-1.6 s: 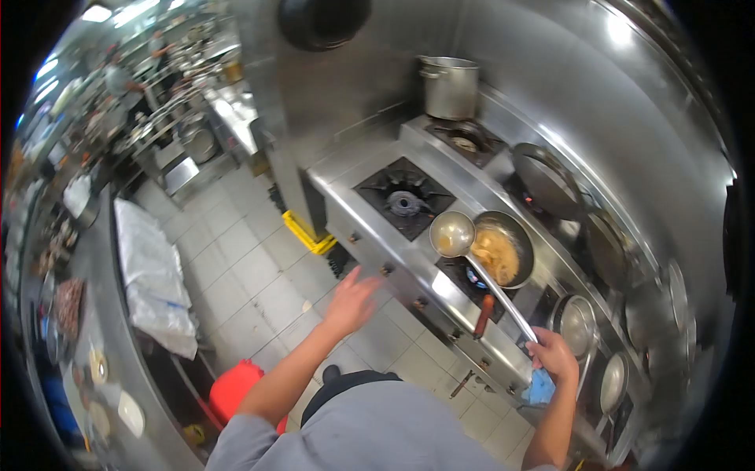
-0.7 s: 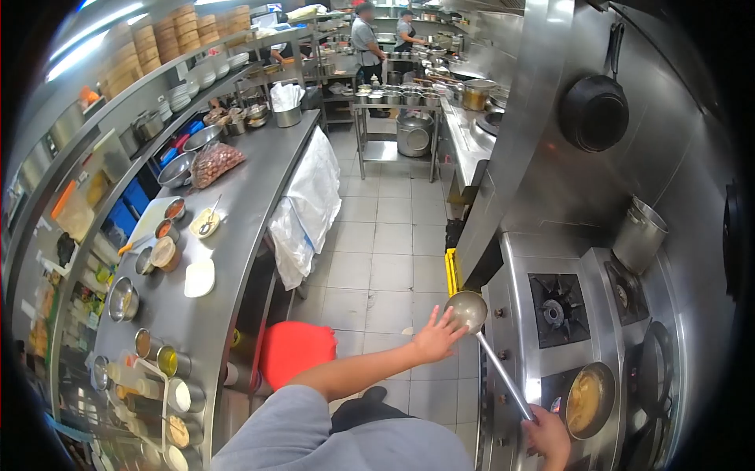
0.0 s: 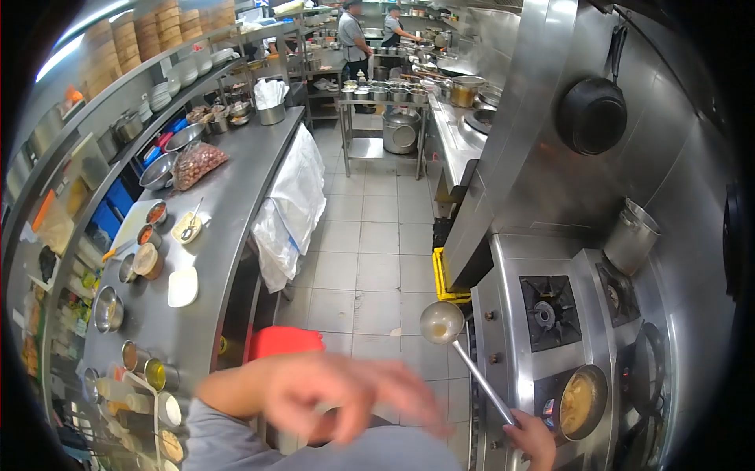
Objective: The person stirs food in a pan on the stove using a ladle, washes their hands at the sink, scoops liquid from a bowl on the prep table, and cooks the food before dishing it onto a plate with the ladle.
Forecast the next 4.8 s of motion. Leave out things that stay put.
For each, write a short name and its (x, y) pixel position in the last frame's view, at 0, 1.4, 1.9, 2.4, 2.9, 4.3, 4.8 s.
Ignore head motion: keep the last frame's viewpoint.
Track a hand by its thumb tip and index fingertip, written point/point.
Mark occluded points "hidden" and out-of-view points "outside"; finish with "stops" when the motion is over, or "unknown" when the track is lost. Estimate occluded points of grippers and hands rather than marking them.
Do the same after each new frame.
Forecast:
long steel ladle with wooden handle: (474, 371) (558, 393) (582, 447) (581, 442) (584, 442) (300, 378) outside
left hand: (340, 431)/(339, 435) (319, 369)/(319, 367) (365, 369)/(368, 366) (362, 408)/(364, 404) (368, 422)/(365, 419) (269, 454)/(272, 457) outside
right hand: (507, 427)/(509, 413) (529, 465)/(536, 452) outside outside/(569, 470) outside/(569, 470) (353, 418)/(355, 412) outside

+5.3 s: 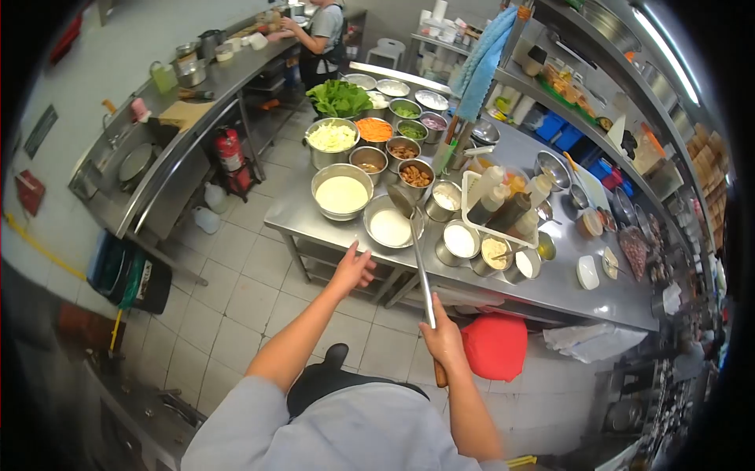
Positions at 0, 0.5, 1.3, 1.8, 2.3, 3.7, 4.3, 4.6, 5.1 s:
long steel ladle with wooden handle: (421, 268) (418, 275) (416, 278) (410, 275) (411, 278) (417, 275) (430, 278) (457, 314) (526, 466)
left hand: (368, 251)/(360, 243) (380, 219)/(375, 218) (391, 229)/(391, 219) (387, 231)/(386, 215) (386, 228)/(388, 215) (377, 233)/(375, 215) (365, 231)/(363, 228) (335, 308)/(328, 307) (389, 361)/(384, 359)
right hand: (425, 323)/(438, 292) (417, 337)/(433, 304) (413, 338)/(429, 305) (408, 335)/(425, 304) (412, 338)/(427, 304) (420, 326)/(427, 304) (426, 337)/(437, 314) (464, 381)/(464, 357) outside

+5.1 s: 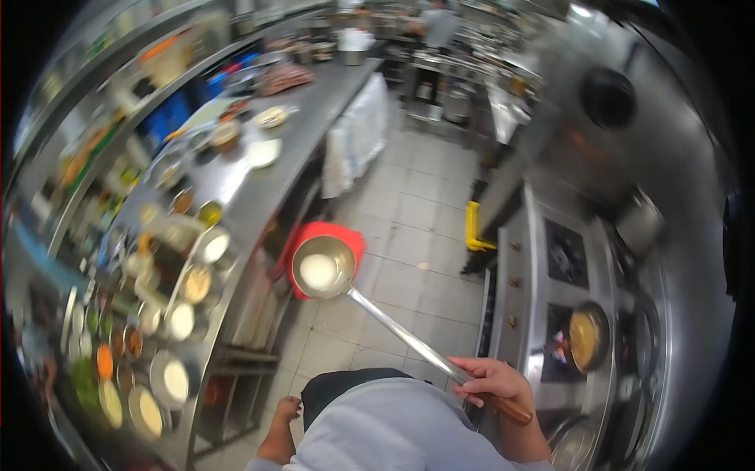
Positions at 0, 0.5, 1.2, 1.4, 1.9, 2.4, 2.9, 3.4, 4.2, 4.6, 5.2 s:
long steel ladle with wooden handle: (395, 327) (598, 336) (585, 346) (590, 341) (591, 343) (594, 364) (595, 358) (590, 346) (589, 339) (590, 347) (592, 355)
left hand: (301, 396)/(301, 398) (365, 308)/(362, 310) (406, 235)/(403, 238) (410, 249)/(407, 252) (522, 309)/(517, 319) (574, 339)/(569, 348) unknown
right hand: (465, 388)/(443, 363) (581, 387)/(584, 371) (581, 356)/(579, 359) (577, 351)/(577, 353) (575, 352)/(585, 353) (574, 389)/(588, 382) (576, 378)/(585, 376) (574, 360)/(583, 363) (563, 371)/(584, 367) (573, 386)/(589, 373) (578, 397)/(594, 382)

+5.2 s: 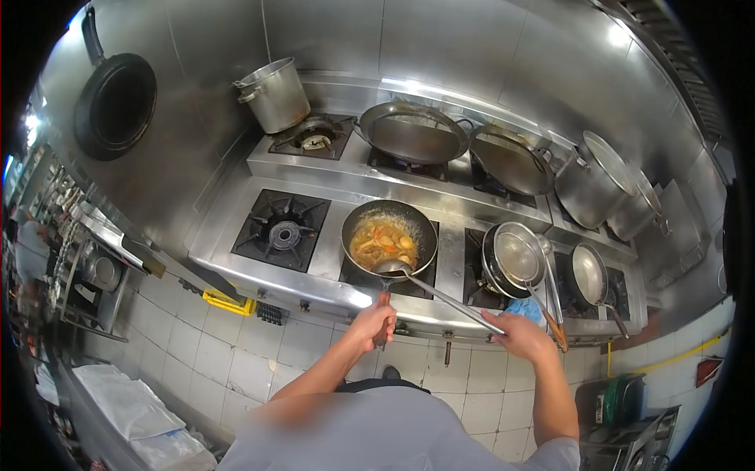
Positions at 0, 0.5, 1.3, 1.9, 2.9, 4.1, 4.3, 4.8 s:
long steel ladle with wooden handle: (446, 299) (447, 256) (452, 285) (456, 265) (452, 273) (440, 295) (453, 288) (457, 261)
black frying pan with red-brown handle: (389, 239) (393, 235) (398, 233) (402, 226) (396, 236) (399, 234) (400, 236) (398, 240)
right hand: (497, 338)/(486, 309) (483, 301)/(479, 272) (500, 325)/(493, 298) (489, 307)/(486, 279) (482, 332)/(484, 306) (484, 341)/(480, 317) (493, 334)/(489, 309) (489, 307)/(486, 282)

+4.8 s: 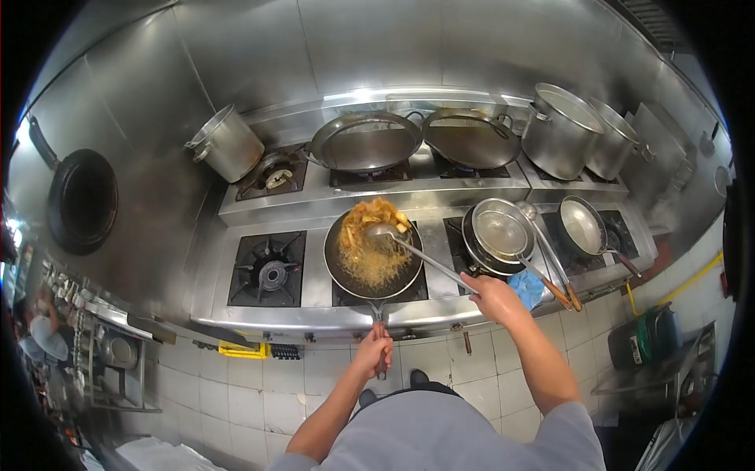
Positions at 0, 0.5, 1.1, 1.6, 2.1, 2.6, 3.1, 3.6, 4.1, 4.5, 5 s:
long steel ladle with wooden handle: (429, 260) (428, 251) (433, 267) (435, 270) (437, 269) (433, 288) (413, 375) outside outside outside outside
black frying pan with red-brown handle: (374, 253) (370, 234) (374, 247) (375, 247) (375, 247) (375, 247) (382, 259) (466, 384) outside outside outside
left hand: (390, 332)/(387, 332) (389, 318)/(386, 318) (362, 311)/(388, 315) (344, 334)/(359, 334) (348, 332)/(351, 329) (370, 321)/(387, 327) (353, 329)/(349, 329) (369, 425)/(371, 420) outside outside outside
right hand: (475, 296)/(466, 273) (476, 288)/(466, 265) (464, 327)/(465, 302) (466, 330)/(466, 308) (472, 326)/(472, 303) (455, 339)/(460, 319) (399, 430)/(417, 414) outside outside outside outside

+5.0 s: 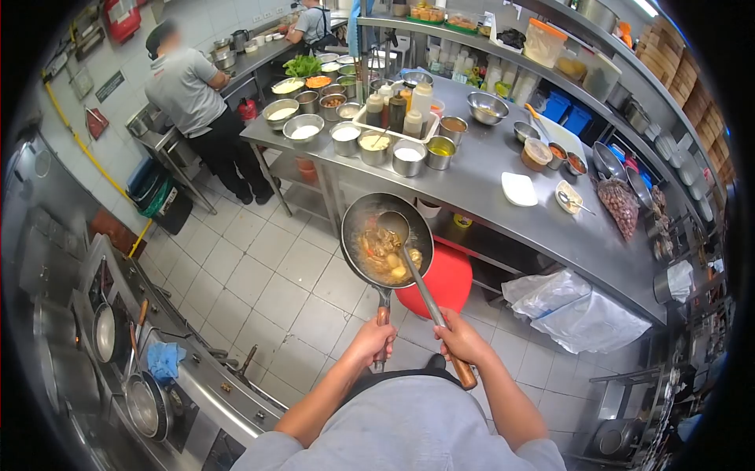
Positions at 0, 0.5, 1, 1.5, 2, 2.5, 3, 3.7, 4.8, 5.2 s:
long steel ladle with wooden handle: (419, 280) (502, 292) (533, 258) (563, 213) (557, 215) (545, 208) (533, 215) (522, 220) (529, 220) (518, 219)
black frying pan with red-brown handle: (386, 240) (458, 241) (480, 229) (474, 215) (469, 208) (477, 198) (470, 198) (464, 200) (451, 186) (453, 190)
left hand: (396, 326)/(389, 325) (471, 322)/(465, 322) (493, 303)/(485, 302) (482, 280)/(476, 278) (489, 274)/(483, 273) (503, 264)/(495, 264) (500, 268)/(494, 267) (501, 266)/(496, 267) (493, 259)/(488, 258) (497, 258)/(491, 259)
right hand: (438, 327)/(439, 310) (535, 324)/(522, 315) (562, 296)/(550, 284) (566, 245)/(567, 232) (563, 250)/(567, 234) (571, 255)/(567, 234) (570, 256)/(561, 234) (547, 261)/(541, 240) (570, 264)/(561, 240) (549, 265)/(544, 240)

